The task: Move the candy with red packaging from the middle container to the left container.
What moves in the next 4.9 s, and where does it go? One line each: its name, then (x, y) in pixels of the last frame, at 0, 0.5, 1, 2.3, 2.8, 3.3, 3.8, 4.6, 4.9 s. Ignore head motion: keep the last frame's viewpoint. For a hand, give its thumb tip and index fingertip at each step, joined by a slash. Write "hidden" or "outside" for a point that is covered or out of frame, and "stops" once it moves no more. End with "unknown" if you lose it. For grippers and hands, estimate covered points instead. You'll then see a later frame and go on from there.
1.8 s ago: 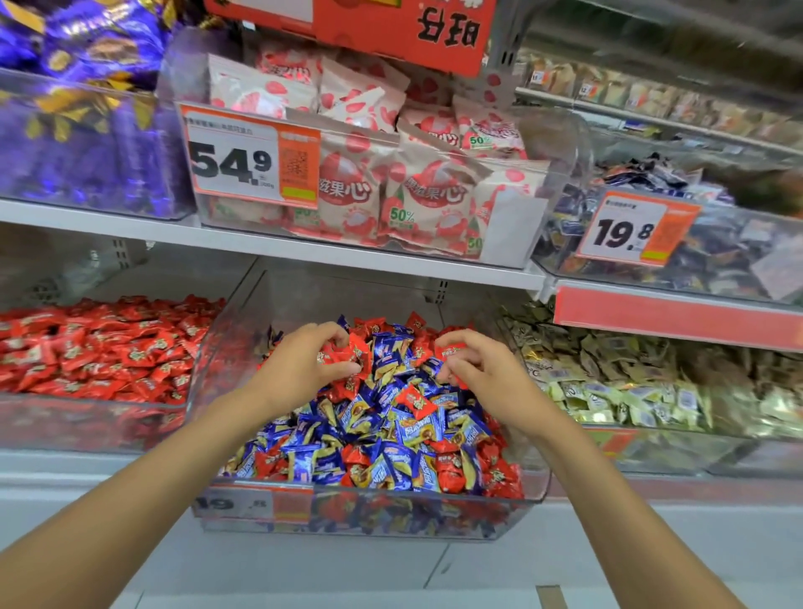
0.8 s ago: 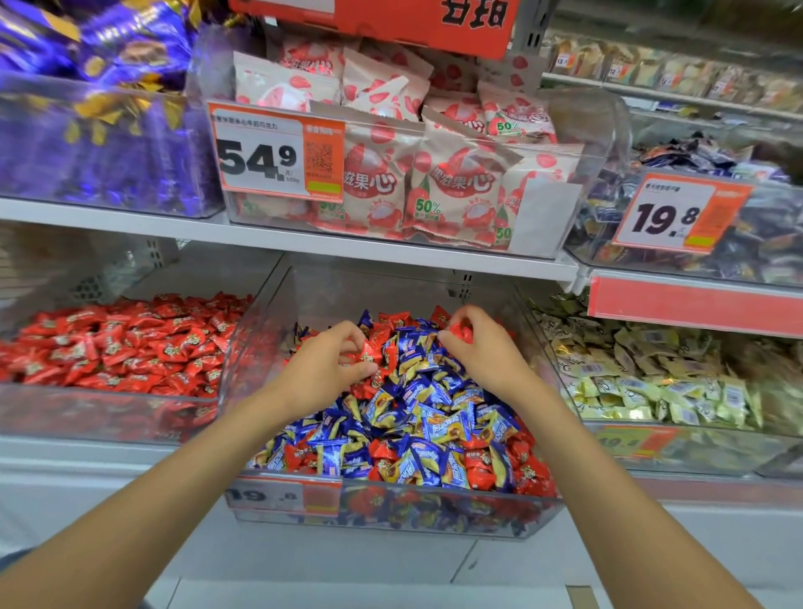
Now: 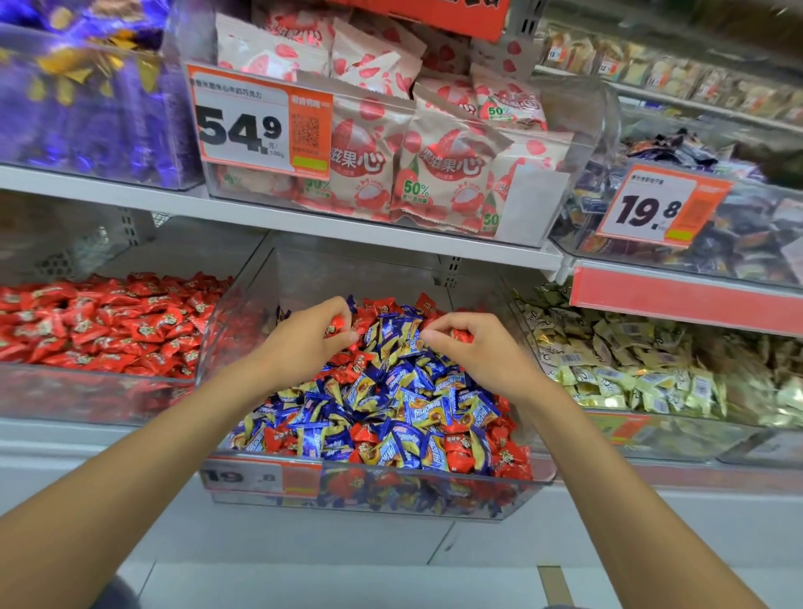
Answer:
bunch of red-wrapped candies: (338, 326) (348, 358) (340, 363) (322, 336) (4, 256) hidden hidden hidden hidden
bunch of red-wrapped candies: (460, 337) (482, 399) (487, 387) (444, 353) (171, 262) hidden hidden hidden hidden
bunch of red-wrapped candies: hidden hidden hidden hidden hidden hidden (339, 337) (280, 301) (288, 310)
bunch of red-wrapped candies: hidden hidden hidden hidden hidden hidden hidden (357, 349) (432, 333)
left hand: (356, 330)/(348, 334) (366, 373)/(350, 367) (371, 380)/(355, 385) (344, 344)/(354, 323) (40, 262)/(34, 261) (211, 289)/(227, 257) (350, 345)/(331, 319) (301, 304)/(302, 293) (312, 310)/(315, 302)
right hand: (419, 329)/(413, 336) (444, 428)/(451, 415) (461, 401)/(485, 391) (423, 360)/(440, 365) (152, 273)/(134, 261) (320, 282)/(308, 271) (418, 322)/(403, 316) (336, 358)/(337, 346) (423, 332)/(397, 315)

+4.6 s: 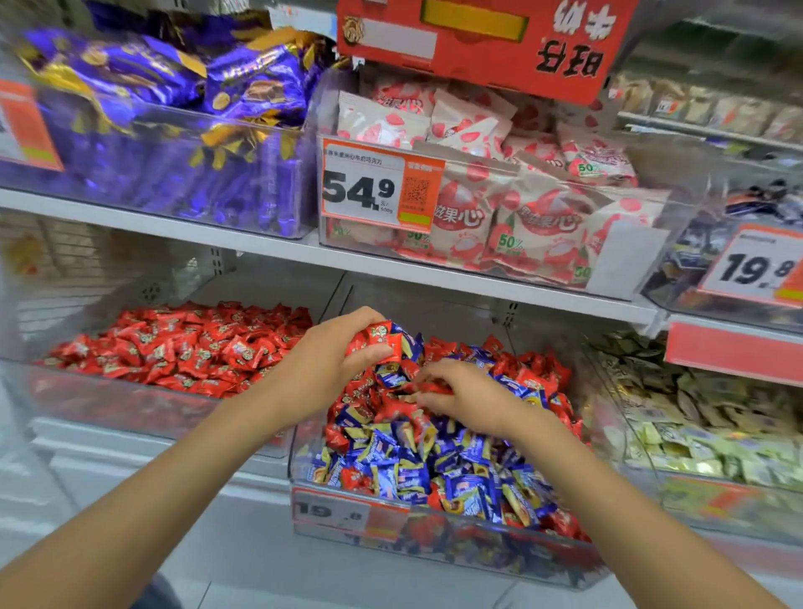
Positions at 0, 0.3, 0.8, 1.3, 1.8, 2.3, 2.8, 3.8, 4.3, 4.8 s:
bunch of red-wrapped candies: (375, 343) (386, 353) (367, 334) (308, 320) (188, 292) hidden hidden hidden hidden hidden
bunch of red-wrapped candies: (433, 389) (512, 380) (488, 380) (418, 385) (311, 314) hidden hidden hidden hidden hidden
bunch of red-wrapped candies: hidden hidden hidden hidden hidden hidden hidden hidden (423, 388) (459, 374)
left hand: (395, 347)/(394, 335) (410, 355)/(407, 345) (389, 337)/(395, 327) (324, 318)/(333, 316) (210, 295)/(211, 289) (211, 312)/(223, 293) (336, 350)/(343, 316) (434, 381)/(440, 348) (439, 395)/(423, 382) (467, 373)/(484, 363)
right hand: (413, 397)/(412, 385) (503, 377)/(477, 360) (453, 374)/(451, 381) (389, 389)/(400, 394) (273, 314)/(287, 321) (286, 303)/(285, 285) (366, 391)/(358, 378) (500, 392)/(500, 373) (519, 387)/(518, 371) (549, 399)/(542, 374)

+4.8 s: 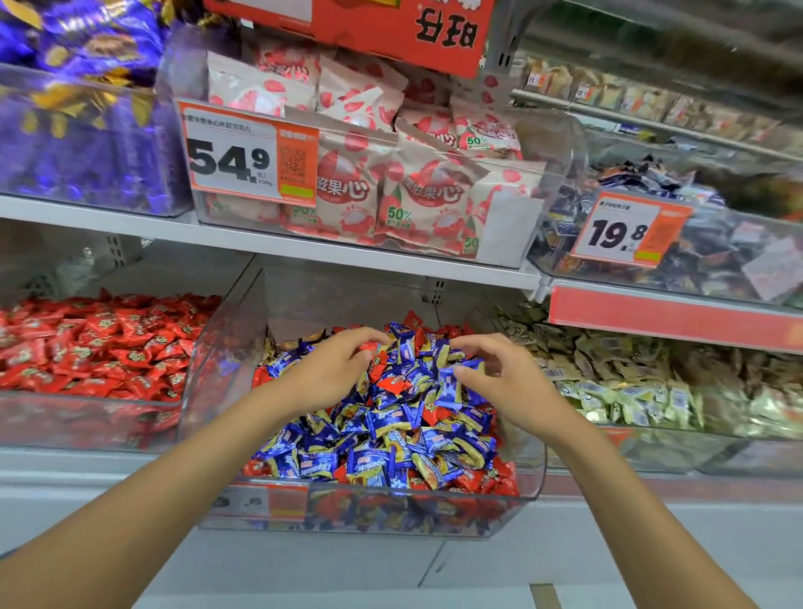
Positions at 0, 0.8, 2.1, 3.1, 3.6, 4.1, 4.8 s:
bunch of red-wrapped candies: (369, 350) (367, 362) (289, 329) (361, 351) (385, 375) (177, 312) hidden
bunch of red-wrapped candies: hidden (436, 403) (362, 339) (467, 353) (473, 356) (332, 326) hidden
left hand: (376, 349)/(394, 338) (390, 377)/(385, 365) (323, 342)/(314, 327) (383, 358)/(386, 349) (411, 386)/(401, 387) (209, 320)/(191, 322) (29, 336)/(48, 294)
right hand: (450, 367)/(445, 344) (426, 410)/(420, 393) (341, 350)/(346, 341) (457, 347)/(446, 340) (462, 348)/(450, 341) (315, 317)/(305, 317) (94, 330)/(82, 259)

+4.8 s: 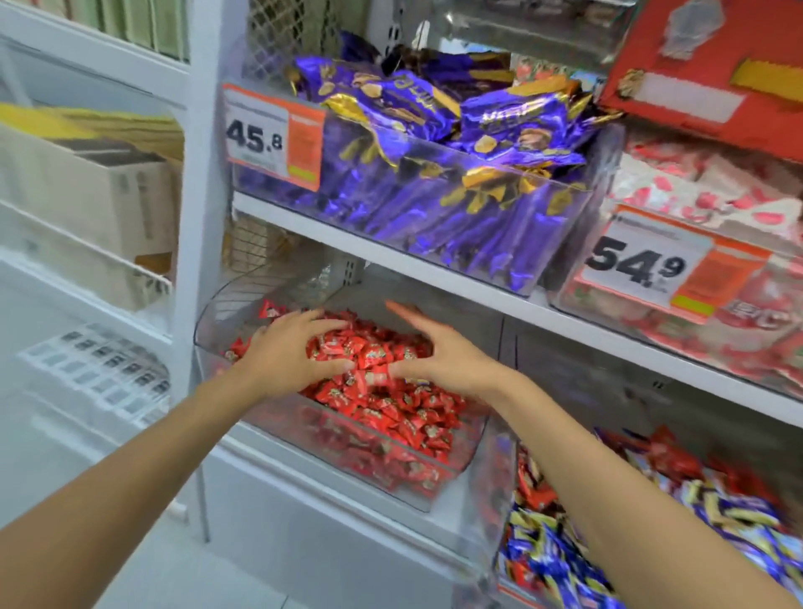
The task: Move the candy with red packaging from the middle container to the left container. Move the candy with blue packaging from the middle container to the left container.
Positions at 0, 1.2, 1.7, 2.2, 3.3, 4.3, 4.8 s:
left hand: (356, 366)/(348, 320) (556, 447)/(534, 393) (532, 433)/(539, 401) (535, 433)/(552, 402) (623, 543)/(625, 512) (637, 569)/(588, 434) (641, 522)/(600, 438)
right hand: (391, 368)/(390, 300) outside/(587, 554) (582, 503)/(570, 436) (575, 502)/(567, 431) (719, 574)/(701, 559) (630, 506)/(647, 448) (709, 504)/(721, 484)

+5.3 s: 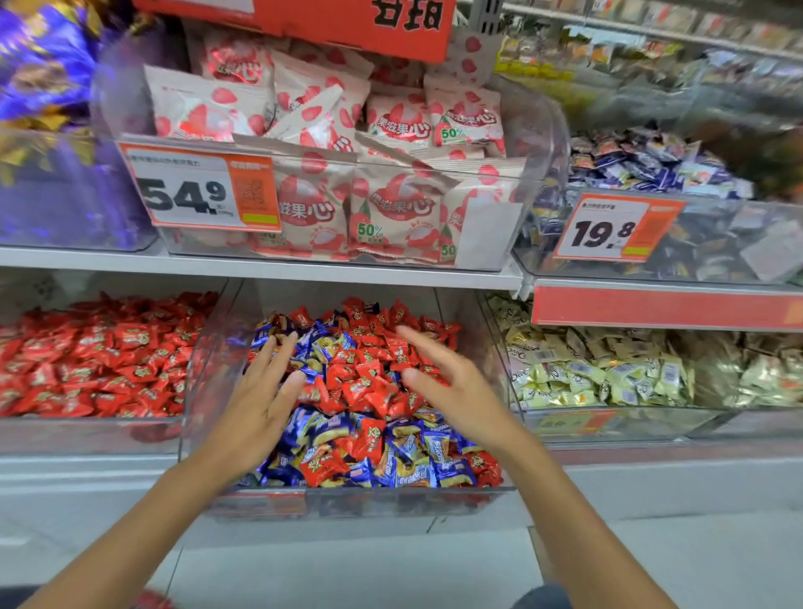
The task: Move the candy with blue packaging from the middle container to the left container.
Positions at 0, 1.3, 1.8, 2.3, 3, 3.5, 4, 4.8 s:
bunch of red-wrapped candies: hidden (350, 367) (330, 366) (336, 350) (324, 364) (301, 374) (207, 366) (35, 361)
bunch of red-wrapped candies: hidden (447, 364) (427, 382) (439, 364) (410, 366) (394, 408) (376, 375) (195, 355)
left hand: (299, 376)/(294, 330) (373, 382)/(361, 358) (355, 379)/(340, 359) (379, 361)/(351, 364) (348, 379)/(338, 372) (322, 380)/(321, 376) (233, 373)/(228, 371) (80, 362)/(60, 368)
right hand: (400, 372)/(395, 325) (425, 360)/(426, 369) (402, 386)/(413, 395) (425, 342)/(424, 355) (387, 369)/(405, 377) (362, 432)/(381, 427) (357, 384)/(351, 372) (172, 360)/(165, 359)

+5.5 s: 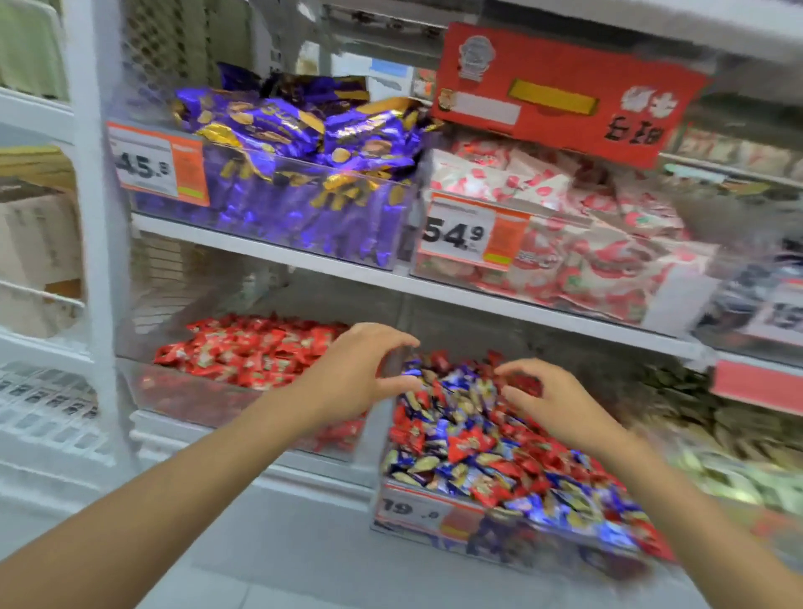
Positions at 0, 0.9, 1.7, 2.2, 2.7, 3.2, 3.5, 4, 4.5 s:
bunch of red-wrapped candies: hidden hidden hidden (515, 424) (516, 390) (498, 401) (492, 384) (516, 393) (488, 379)
bunch of red-wrapped candies: hidden (553, 408) (568, 410) (561, 441) (587, 410) (569, 399) (527, 411) (573, 402) (563, 406)
left hand: (423, 388)/(415, 345) (500, 425)/(495, 410) (521, 473)/(524, 443) (531, 441)/(535, 421) (536, 401)/(528, 395) (508, 415)/(501, 402) (503, 394)/(493, 385) (525, 401)/(513, 396) (508, 393)/(497, 383)
right hand: (501, 394)/(490, 380) (544, 418)/(551, 413) (547, 417)/(546, 409) (541, 448)/(541, 443) (566, 409)/(574, 413) (549, 396)/(561, 382) (508, 423)/(519, 395) (550, 402)/(556, 398) (540, 415)/(547, 404)

